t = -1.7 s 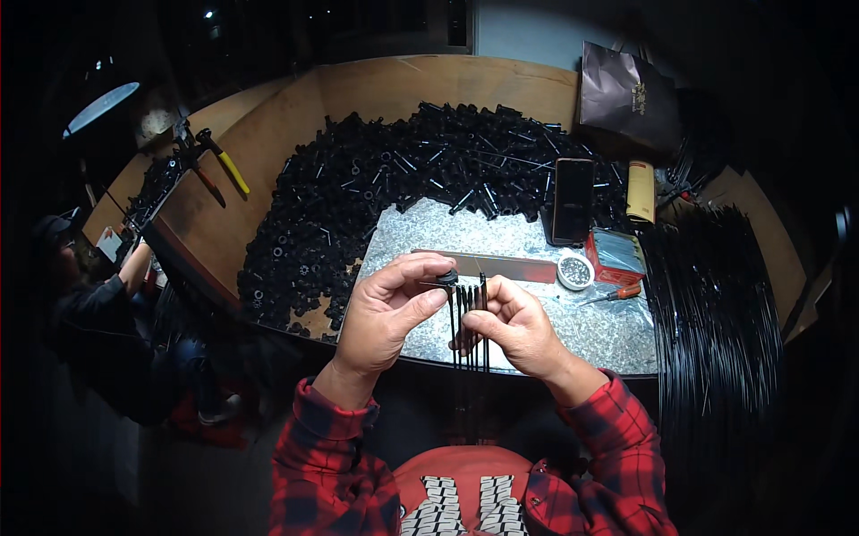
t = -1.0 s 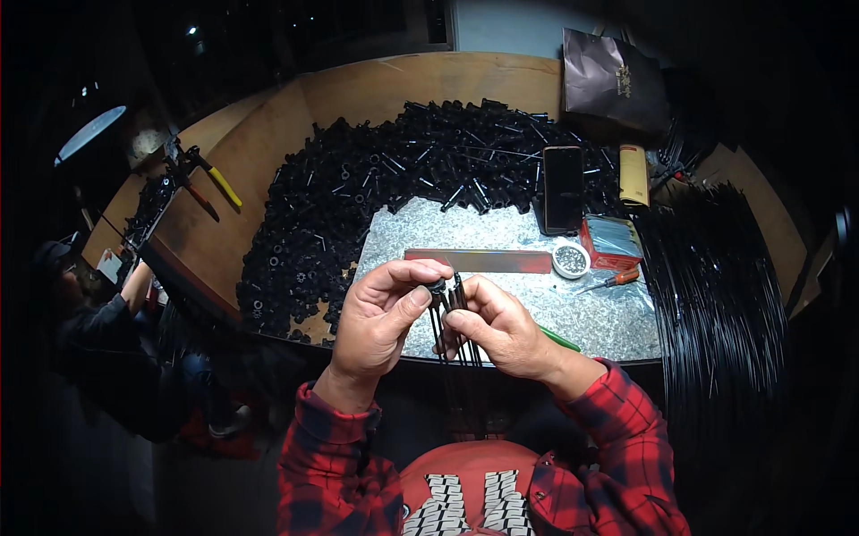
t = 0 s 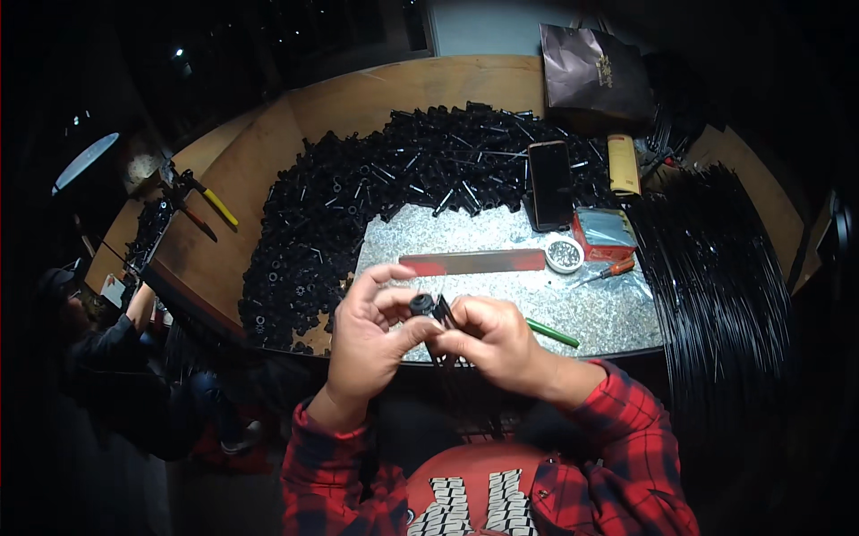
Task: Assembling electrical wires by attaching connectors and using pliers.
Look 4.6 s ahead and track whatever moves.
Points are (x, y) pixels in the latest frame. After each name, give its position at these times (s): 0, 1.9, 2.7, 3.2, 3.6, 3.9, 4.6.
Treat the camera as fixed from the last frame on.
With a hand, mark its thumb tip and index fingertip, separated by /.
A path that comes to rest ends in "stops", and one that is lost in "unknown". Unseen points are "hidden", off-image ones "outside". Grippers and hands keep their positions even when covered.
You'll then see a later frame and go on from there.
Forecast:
black rib assembly with round plastic hub: (435, 324) (392, 347) (394, 380) (423, 392) (422, 397) (423, 397) (427, 414)
green-handled pliers: (540, 328) (540, 328) (506, 320) (527, 350) (531, 345) (518, 362) (510, 442)
left hand: (436, 323)/(412, 269) (405, 337)/(390, 328) (413, 370)/(408, 370) (443, 385)/(430, 384) (459, 401)/(425, 377) (471, 414)/(430, 369) (465, 451)/(449, 405)
right hand: (441, 335)/(451, 339) (422, 366)/(430, 342) (524, 343)/(535, 338) (548, 381)/(568, 374) (549, 346)/(553, 329) (535, 358)/(530, 343) (529, 472)/(529, 454)

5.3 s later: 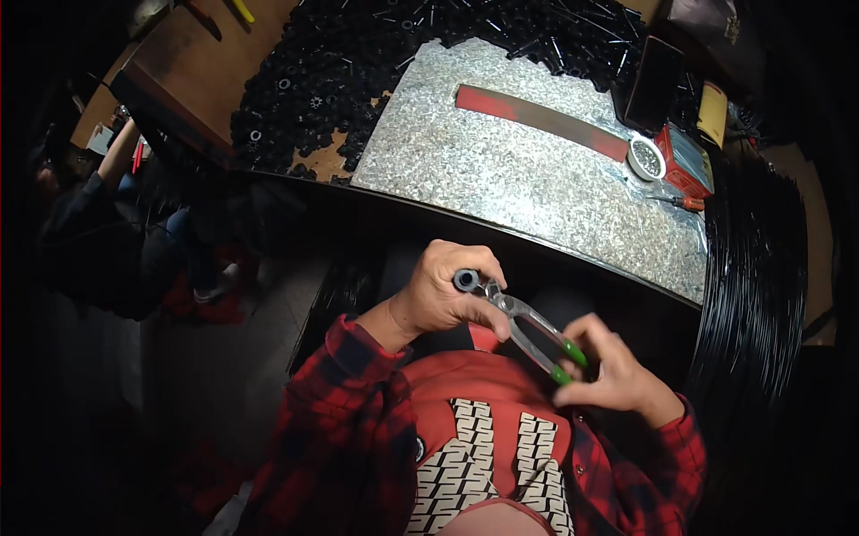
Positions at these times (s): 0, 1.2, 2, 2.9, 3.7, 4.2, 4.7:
black rib assembly with round plastic hub: (466, 281) (452, 275) (430, 268) (450, 270) (468, 274) (468, 272) (445, 277)
green-handled pliers: (534, 336) (521, 301) (644, 147) (642, 120) (572, 286) (567, 273) (512, 252)
left hand: (493, 362)/(499, 293) (506, 323)/(489, 245) (487, 296)/(449, 220) (514, 313)/(470, 219) (526, 314)/(478, 212) (521, 305)/(476, 213) (497, 322)/(462, 227)
right hand: (560, 386)/(565, 356) (541, 327)/(557, 317) (667, 179)/(670, 170) (652, 152)/(652, 151) (494, 289)/(499, 274) (497, 286)/(488, 273) (458, 299)/(478, 283)

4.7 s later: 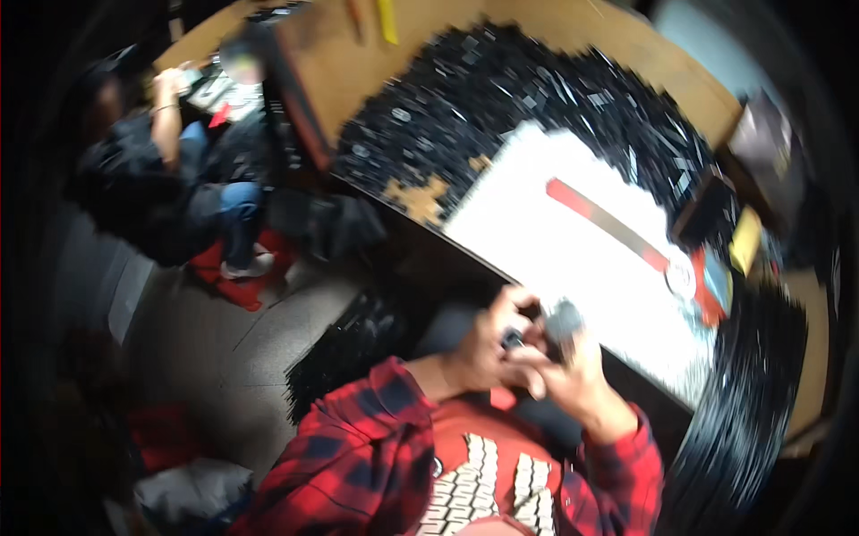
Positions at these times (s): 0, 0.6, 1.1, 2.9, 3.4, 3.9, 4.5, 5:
black rib assembly with round plastic hub: (513, 340) (493, 323) (504, 325) hidden (379, 279) (399, 283) (408, 290) (412, 294)
green-handled pliers: (561, 332) (549, 363) (566, 359) (651, 330) stops
bunch of long thin black ribs: hidden hidden hidden hidden hidden (755, 362) (780, 376) (789, 358)
left hand: (546, 388)/(538, 303) (539, 379)/(524, 287) (556, 371)/(536, 289) (210, 226)/(234, 242) (390, 280)/(377, 270) (411, 287)/(401, 273) (418, 294)/(410, 280) (421, 302)/(416, 284)
right hand: (517, 361)/(537, 352) (589, 388)/(582, 346) (607, 376)/(599, 337) (701, 375)/(717, 385) (712, 378)/(716, 382) (747, 374)/(748, 379) (783, 391)/(783, 391) (791, 404)/(787, 407)

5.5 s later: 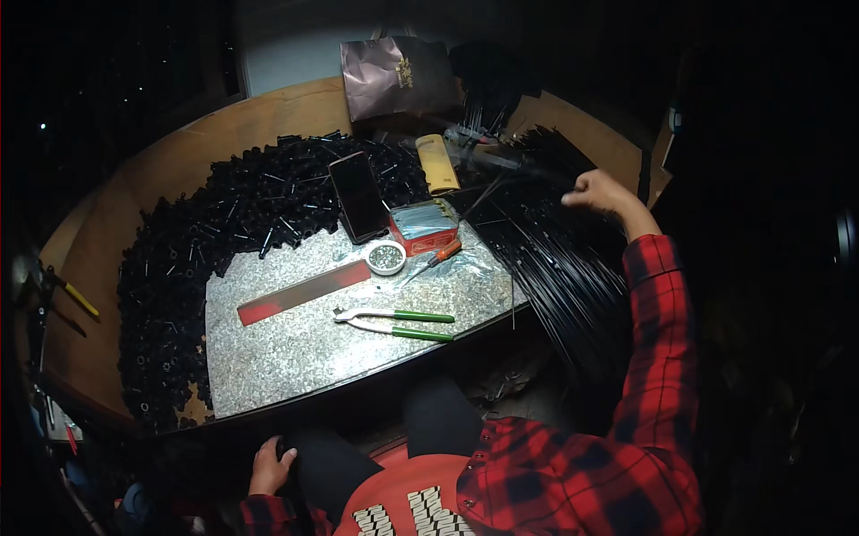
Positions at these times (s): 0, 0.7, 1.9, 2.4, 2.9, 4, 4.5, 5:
yellow folded sleeve: (436, 163) (436, 163) (437, 164) (438, 144) (404, 144) stops
bunch of long thin black ribs: (537, 177) (407, 165) (212, 374) (200, 350) (192, 306) (200, 293) (174, 305) (211, 326)
left hand: (294, 453)/(278, 438) (308, 394)/(272, 354) (193, 341)/(176, 333) (184, 319)/(167, 316) (211, 293)/(191, 280) (214, 290)/(193, 282) (187, 296)/(179, 294) (217, 306)/(208, 276)
right hand: (565, 201)/(585, 200) (466, 217)/(481, 224) (457, 193)/(455, 182) (443, 149)/(444, 147) (383, 155)/(381, 147) (230, 246)/(236, 235) (342, 98)/(340, 114) (282, 347)/(288, 331)

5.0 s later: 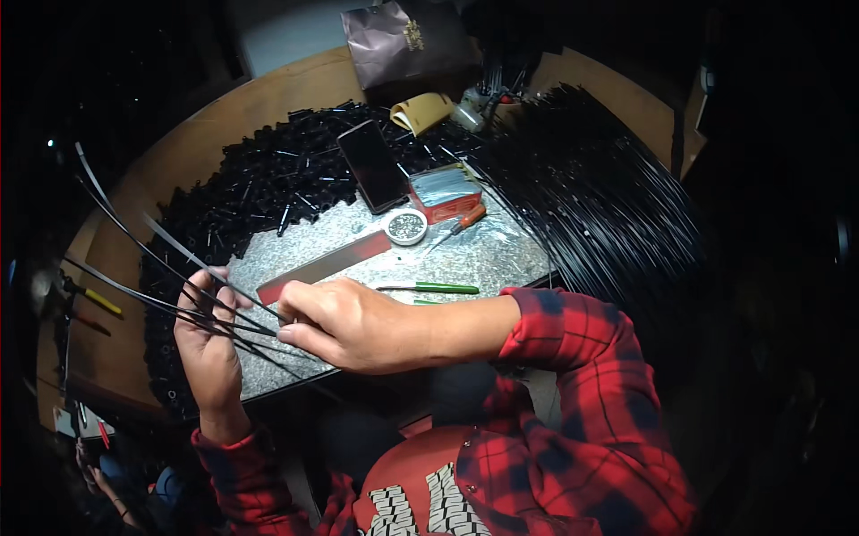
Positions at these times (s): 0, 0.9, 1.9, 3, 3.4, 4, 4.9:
bunch of long thin black ribs: (219, 316) (243, 346) (235, 347) (218, 326) (217, 319) (198, 326) (206, 319)
small bunch of long thin black ribs: hidden hidden (589, 170) (449, 96) (297, 171) (230, 287) hidden
left hand: (225, 295)/(215, 265) (207, 305)/(221, 301) (212, 307)/(221, 303) (229, 301)/(229, 288) (233, 305)/(209, 279) (217, 316)/(200, 302) (216, 307)/(204, 289)
right hand: (289, 332)/(295, 315) (563, 214)/(582, 211) (599, 183)/(607, 180) (542, 137)/(550, 153) (379, 187)/(396, 205) (318, 290)/(325, 286) (291, 306)/(303, 314)

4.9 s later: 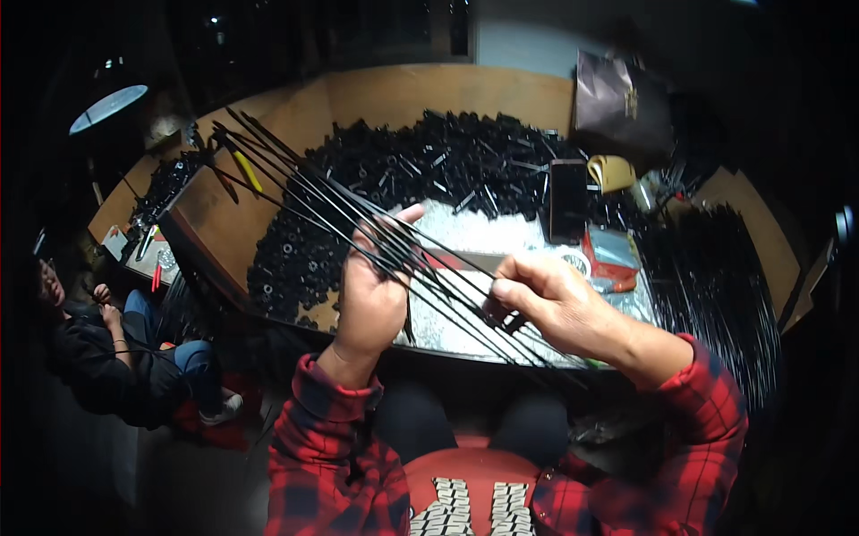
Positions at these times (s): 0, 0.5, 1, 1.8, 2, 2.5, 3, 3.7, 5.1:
bunch of long thin black ribs: (399, 251) (405, 261) (457, 226) (469, 306) (470, 303) stops
left hand: (413, 246)/(411, 224) (427, 258)/(422, 231) (478, 221)/(490, 205) (478, 381)/(492, 330) (478, 381)/(487, 324) (473, 374)/(488, 322) (483, 374)/(486, 322) (484, 370)/(492, 322) (481, 376)/(487, 316)
right hand: (498, 285)/(498, 297) (482, 364)/(474, 361) (489, 363)/(491, 369) (479, 391)/(479, 382) (485, 396)/(488, 388) (483, 373)/(488, 347) (512, 322)/(486, 299) (497, 244)/(473, 231) (619, 254)/(620, 253)

